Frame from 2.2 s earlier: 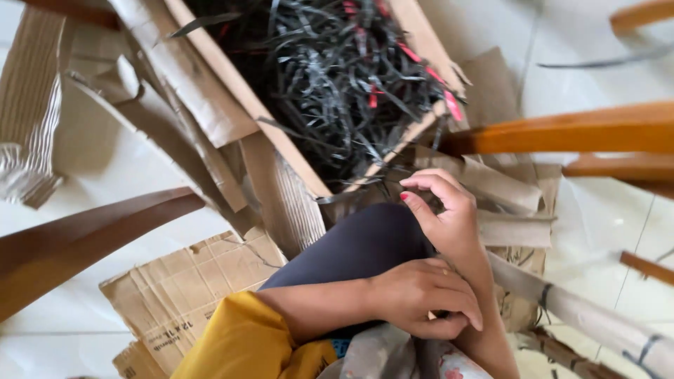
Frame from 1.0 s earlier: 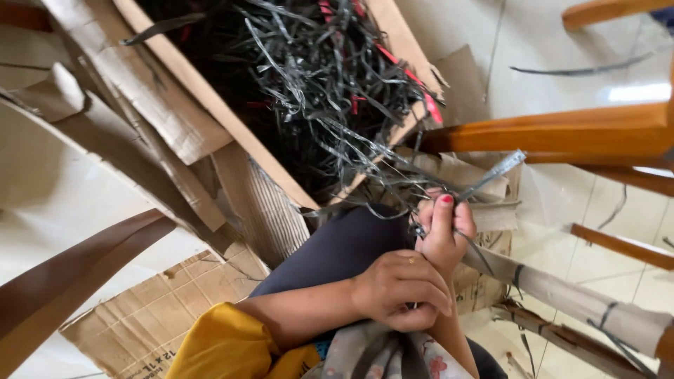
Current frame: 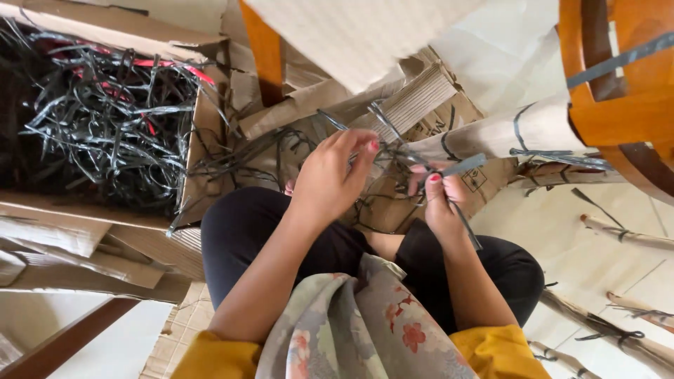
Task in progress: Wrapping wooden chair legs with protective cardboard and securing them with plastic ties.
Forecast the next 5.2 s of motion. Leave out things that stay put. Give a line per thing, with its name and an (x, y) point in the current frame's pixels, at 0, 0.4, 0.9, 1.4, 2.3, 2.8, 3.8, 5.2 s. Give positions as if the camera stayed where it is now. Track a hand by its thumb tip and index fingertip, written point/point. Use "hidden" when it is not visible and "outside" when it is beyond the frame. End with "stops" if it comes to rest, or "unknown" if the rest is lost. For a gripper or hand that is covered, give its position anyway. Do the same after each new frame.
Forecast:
tangled bunch of black plastic ties: (384, 158) (371, 175) (358, 179) (332, 149) stops
black plastic tie: (448, 174) (416, 153) (401, 138) (388, 120) (422, 186) (463, 166) (410, 150) (415, 177)
left hand: (376, 150)/(375, 145) (400, 121)/(406, 124) (399, 119)/(402, 117) (386, 98)/(383, 101) (402, 162)/(383, 146) (386, 141)/(373, 119) (375, 144)/(379, 147) (410, 168)/(415, 169)
right hand: (433, 174)/(411, 166) (403, 162)/(383, 163) (382, 167)/(371, 165) (399, 188)/(404, 177) (454, 209)/(443, 205) (486, 176)/(482, 168) (436, 162)/(431, 160) (412, 182)/(421, 186)

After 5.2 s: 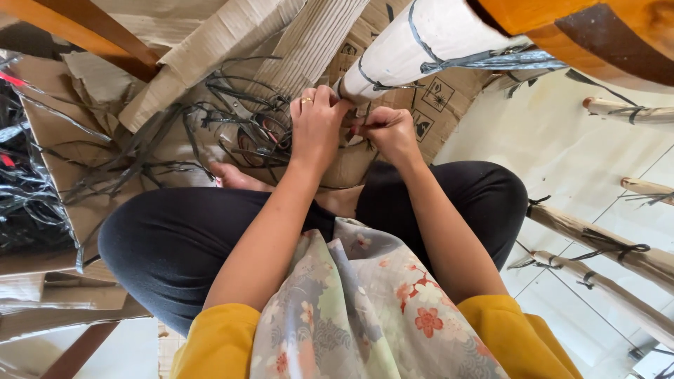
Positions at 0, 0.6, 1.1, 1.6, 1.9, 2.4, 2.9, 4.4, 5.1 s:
black plastic tie: (351, 122) (355, 110) (347, 118) (351, 117) (355, 113) (365, 115) (360, 108) stops
left hand: (342, 113)/(348, 112) (357, 107)/(354, 112) (336, 103)/(337, 109) (310, 94)/(322, 104) (322, 97)/(328, 103) (367, 109)/(369, 110) (339, 117)/(352, 122) (365, 114)/(366, 110) (359, 113)/(358, 108)
right hand: (349, 130)/(360, 132) (350, 118)/(357, 123) (353, 137)/(359, 128) (367, 109)/(370, 103) (385, 107)/(384, 100) (371, 114)/(371, 112) (384, 96)/(378, 92) (373, 105)/(375, 101) (376, 105)/(374, 108)

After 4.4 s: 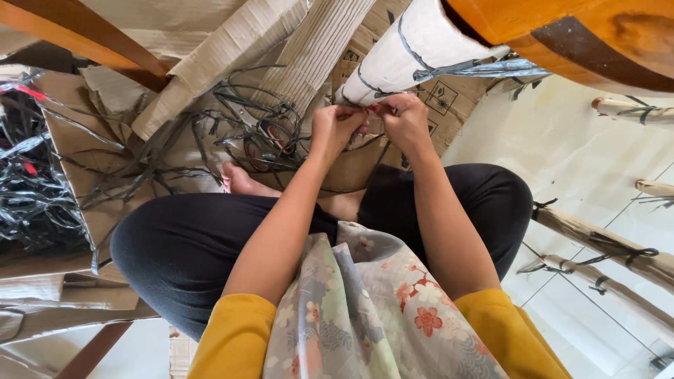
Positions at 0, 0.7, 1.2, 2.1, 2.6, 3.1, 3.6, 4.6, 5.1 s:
right hand: (374, 107)/(376, 104) (377, 108)/(376, 111) (368, 123)/(368, 118) (362, 123)/(365, 115) (367, 117)/(363, 113) (367, 113)/(365, 110) (369, 111)/(373, 104) stops

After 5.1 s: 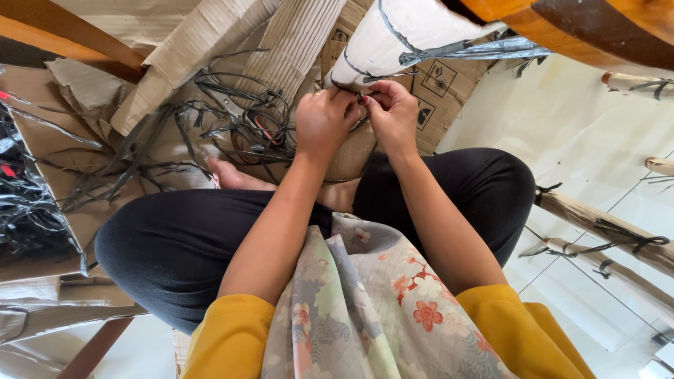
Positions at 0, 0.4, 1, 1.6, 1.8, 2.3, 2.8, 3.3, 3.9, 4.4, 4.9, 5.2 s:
wooden chair partly wrapped in cardboard: (532, 23) (532, 23) (532, 23) (532, 23) (532, 23) (532, 23) (532, 23) (532, 23) (532, 23) outside outside outside
black plastic tie: (359, 97) (358, 97) (358, 98) (358, 100) (358, 98) (361, 98) (357, 97) (358, 95) (344, 91) hidden hidden hidden
left hand: (358, 102)/(350, 105) (358, 104)/(351, 105) (358, 101)/(356, 98) (358, 102)/(355, 100) (359, 105)/(357, 100) (363, 104)/(358, 103) (356, 107)/(349, 102) (345, 105)/(338, 100) (329, 103)/(325, 83) (341, 95)/(343, 74) (404, 138)/(408, 89) (419, 160)/(444, 120)
right hand: (365, 96)/(368, 85) (362, 101)/(363, 90) (362, 102)/(360, 93) (360, 103)/(360, 96) (357, 99)/(362, 94) (364, 96)/(365, 86) (365, 98)/(361, 87) (371, 90)/(367, 82) (361, 85)/(372, 69) (338, 64)/(358, 53) (417, 81)/(442, 69) (474, 108)/(493, 101)

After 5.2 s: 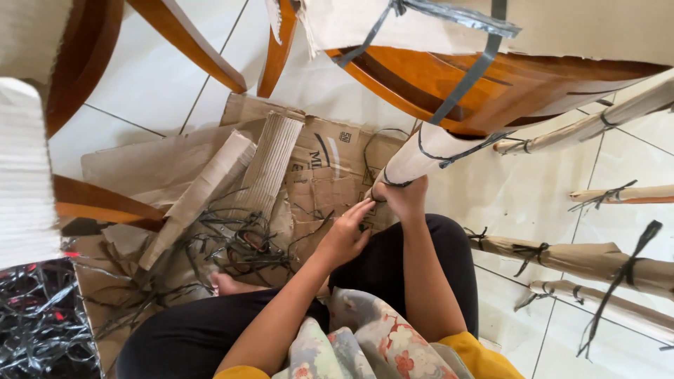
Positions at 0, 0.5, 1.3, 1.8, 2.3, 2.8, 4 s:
wooden chair partly wrapped in cardboard: (474, 58) (497, 74) (469, 79) (468, 64) (455, 60) (402, 59) (425, 92)
left hand: (368, 234)/(373, 201) (352, 199)/(363, 180) (335, 121)/(292, 94) (325, 99)/(309, 72) (307, 111)/(284, 84) (313, 133)/(285, 125) (308, 210)/(294, 179)
right hand: (385, 189)/(394, 181) (425, 193)/(437, 186) (422, 170)/(446, 165) (428, 167)/(452, 162) (424, 159)/(448, 153) (444, 155)/(463, 143) (359, 183)/(372, 156)

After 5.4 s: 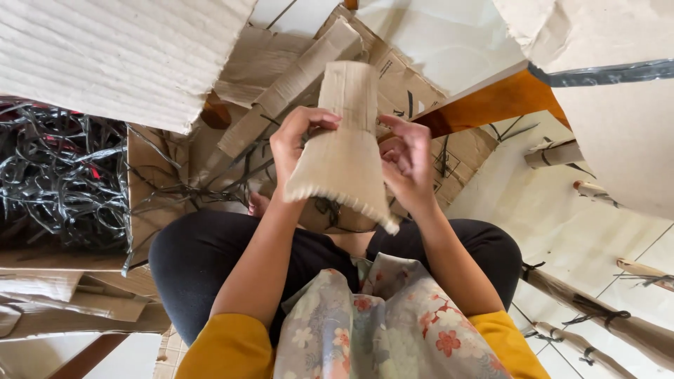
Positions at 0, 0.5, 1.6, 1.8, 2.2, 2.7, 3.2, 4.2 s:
tangled bunch of black plastic ties: (321, 205) (321, 205) (340, 153) (336, 136) (301, 153) stops
corrugated cardboard strip: (342, 142) (356, 71) (409, 167) (438, 132) (453, 119) stops
short black plastic tie: hidden hidden hidden hidden (375, 184) (375, 184) (384, 181) (411, 172)
left hand: (340, 133)/(336, 120) (334, 125)/(332, 121) (384, 201)/(400, 158) (359, 190)/(374, 165) (347, 187)/(349, 167) (351, 185)/(343, 173) (386, 199)/(393, 184) (412, 169)/(419, 171)
right hand: (373, 156)/(395, 129) (355, 155)/(382, 124) (408, 157)/(415, 134) (419, 141)/(430, 133) (429, 142)/(438, 143) (394, 206)/(403, 196) (410, 189)/(436, 177) (427, 187)/(428, 200)

